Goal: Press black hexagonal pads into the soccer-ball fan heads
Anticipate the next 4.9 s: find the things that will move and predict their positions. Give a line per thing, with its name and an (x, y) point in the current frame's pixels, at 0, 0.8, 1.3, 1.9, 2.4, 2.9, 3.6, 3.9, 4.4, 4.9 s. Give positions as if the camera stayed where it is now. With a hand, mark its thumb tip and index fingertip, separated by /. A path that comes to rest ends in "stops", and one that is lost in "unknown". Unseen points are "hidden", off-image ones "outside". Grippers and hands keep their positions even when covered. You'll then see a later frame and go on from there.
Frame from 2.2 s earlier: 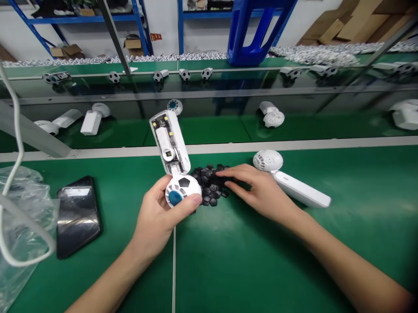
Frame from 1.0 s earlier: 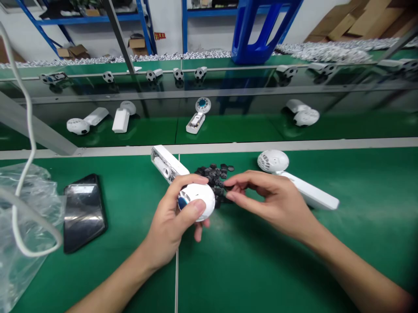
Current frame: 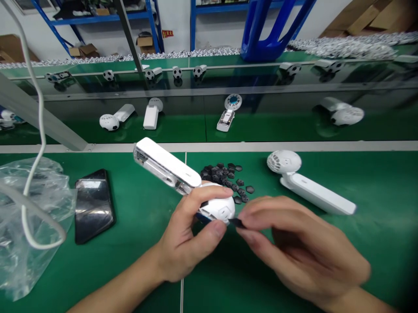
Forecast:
white soccer-ball handheld fan: (188, 181) (190, 183) (185, 190) (193, 185) (197, 189) (205, 193) (208, 197) (198, 187) (205, 199) (222, 208)
small black pad: (236, 223) (229, 226) (211, 201) (197, 180) (206, 183) (217, 192) (217, 195) hidden hidden hidden
small black pad: hidden hidden hidden hidden (231, 205) (231, 213) (232, 216) (196, 186) (200, 180) (223, 193)
small black pad: hidden hidden hidden hidden hidden hidden hidden hidden (247, 203) (237, 221)
left hand: (224, 225)/(234, 196) (226, 231)/(237, 211) (245, 243)/(238, 227) (214, 192)/(194, 169) (215, 196)/(203, 174) (226, 207)/(215, 182) (244, 224)/(213, 180) (215, 200)/(194, 172) (213, 199)/(204, 175) (224, 215)/(224, 182)
right hand: (240, 225)/(242, 229) (223, 233)/(212, 182) (215, 241)/(211, 194) (245, 183)/(236, 185) (233, 206)/(226, 198) (224, 218)/(220, 174) (242, 198)/(228, 176) (250, 204)/(244, 198) (248, 203)/(241, 199) (229, 234)/(248, 220)

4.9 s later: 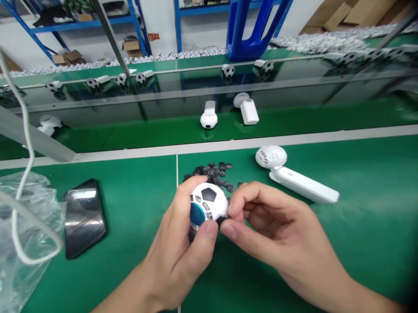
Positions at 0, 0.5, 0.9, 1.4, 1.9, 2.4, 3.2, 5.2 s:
white soccer-ball handheld fan: (208, 209) (223, 222) (231, 218) (204, 232) (202, 238) (214, 241) (217, 249) (238, 111)
white soccer-ball handheld fan: (295, 177) (295, 177) (295, 177) (295, 177) (295, 177) (295, 177) (295, 177) (204, 212)
small black pad: (208, 194) (215, 214) (218, 208) hidden hidden hidden hidden hidden
small black pad: (221, 221) (229, 244) (210, 212) (195, 189) (199, 196) (212, 194) (223, 205) hidden
small black pad: hidden hidden hidden hidden (237, 212) (215, 219) (221, 227) hidden
left hand: (210, 216)/(210, 183) (238, 258)/(218, 194) (237, 246)/(220, 191) (209, 194)/(194, 177) (206, 203)/(199, 179) (210, 206)/(204, 181) (221, 212)/(220, 195) (219, 217)/(207, 210)
right hand: (213, 234)/(232, 218) (211, 246)/(209, 184) (218, 234)/(209, 181) (242, 188)/(235, 187) (246, 218)/(240, 216) (217, 221)/(219, 204) (207, 240)/(199, 192) (223, 192)/(209, 183)

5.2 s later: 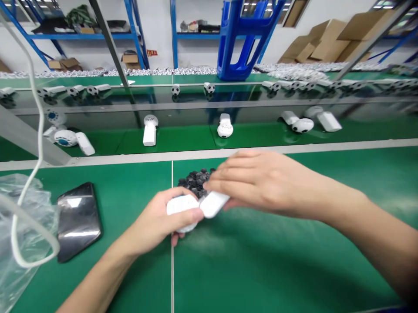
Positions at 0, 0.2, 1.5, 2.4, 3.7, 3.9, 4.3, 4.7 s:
white soccer-ball handheld fan: (198, 209) (189, 171) (190, 176) (220, 188) (189, 186) (181, 182) (177, 181) (180, 184)
small black pad: hidden hidden hidden hidden hidden (224, 184) (206, 208) (201, 207)
left hand: (210, 211)/(200, 209) (180, 177)/(187, 187) (201, 197)/(200, 185) (219, 218)/(217, 194) (203, 207)/(196, 178) (203, 206)/(204, 194) (204, 210)/(210, 189) (209, 218)/(217, 197)
right hand: (213, 190)/(202, 183) (222, 175)/(216, 158) (209, 199)/(208, 188) (203, 212)/(190, 198) (225, 180)/(219, 179) (223, 179)/(220, 180) (204, 210)/(207, 201) (203, 220)/(200, 186)

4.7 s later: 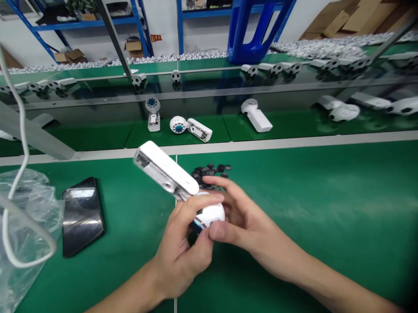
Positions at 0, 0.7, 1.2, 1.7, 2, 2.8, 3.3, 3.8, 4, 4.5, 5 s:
white soccer-ball handheld fan: (181, 185) (181, 190) (183, 189) (188, 193) (185, 192) (192, 206) (192, 194) (172, 214) (183, 211) (199, 211) (201, 213)
small black pad: (205, 211) (195, 209) (189, 188) (193, 192) (194, 195) (204, 221) (179, 176) hidden hidden hidden hidden
small black pad: hidden hidden hidden (224, 223) (221, 219) (218, 244) (190, 196) (154, 181) (176, 180) (196, 200) (200, 203)
small black pad: hidden hidden hidden hidden hidden hidden hidden hidden (234, 174) (220, 233) (216, 230)
left hand: (214, 225)/(224, 201) (213, 218)/(203, 189) (205, 199)/(192, 176) (202, 212)/(194, 179) (201, 214)/(192, 176) (237, 260)/(210, 196) (212, 211)/(185, 176) (176, 189)/(167, 172) (181, 197)/(177, 170) (205, 228)/(200, 176) (209, 232)/(208, 182)
right hand: (207, 228)/(205, 185) (225, 200)/(211, 183) (236, 183)/(225, 183) (241, 236)/(224, 229) (229, 220)/(215, 223) (202, 242)/(207, 189) (231, 178)/(221, 173) (236, 176)/(226, 177) (234, 176)/(229, 174) (261, 272)/(216, 258) (210, 233)/(222, 221)

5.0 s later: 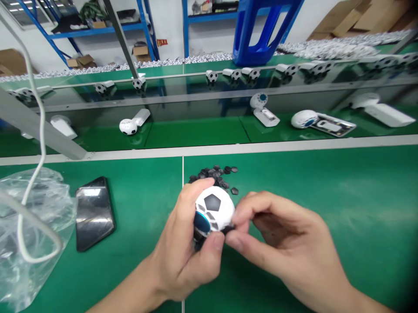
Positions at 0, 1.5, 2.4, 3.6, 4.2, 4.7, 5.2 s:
white soccer-ball handheld fan: (213, 213) (202, 232) (221, 242) (228, 253) (209, 190) (237, 158) (276, 113)
white soccer-ball handheld fan: (63, 127) (63, 127) (63, 127) (63, 127) (63, 127) (63, 127) (113, 156)
small black pad: (228, 230) (193, 179) (209, 195) (226, 206) (186, 158) hidden hidden
small black pad: hidden hidden (234, 223) hidden (203, 171) hidden hidden
left hand: (221, 232)/(220, 183) (213, 191)/(206, 184) (216, 212)/(214, 181) (230, 221)/(233, 196) (200, 203)/(182, 164) (208, 211)/(220, 206) (167, 172)/(143, 145)
right hand: (222, 232)/(234, 221) (237, 191)/(230, 189) (242, 222)/(239, 231) (213, 243)/(203, 200) (190, 193)/(183, 152) (162, 127)/(164, 119) (160, 134)/(155, 133)

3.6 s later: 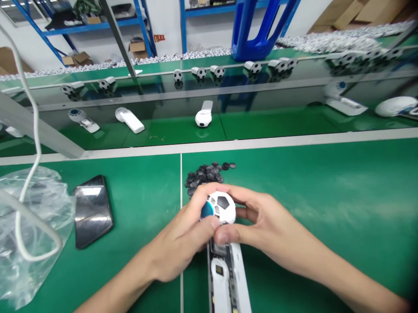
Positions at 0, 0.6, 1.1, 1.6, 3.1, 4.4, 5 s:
white soccer-ball handheld fan: (225, 248) (206, 186) (233, 153) (272, 106) stops
white soccer-ball handheld fan: (130, 120) (130, 120) (130, 120) (148, 146) (188, 170) (185, 169) (190, 171)
small black pad: (223, 202) (181, 153) hidden hidden hidden hidden hidden
small black pad: hidden hidden hidden hidden hidden (281, 219) (237, 188)
left hand: (226, 216)/(230, 191) (195, 199)/(177, 160) (205, 207)/(217, 202) (164, 170)/(139, 142) (205, 182)/(206, 178) (205, 190)/(205, 177) (209, 193)/(207, 179)
right hand: (209, 238)/(199, 196) (186, 189)/(178, 148) (159, 124)/(161, 117) (156, 131)/(152, 131) (236, 182)/(227, 184) (282, 216)/(271, 215) (231, 194)/(229, 188)

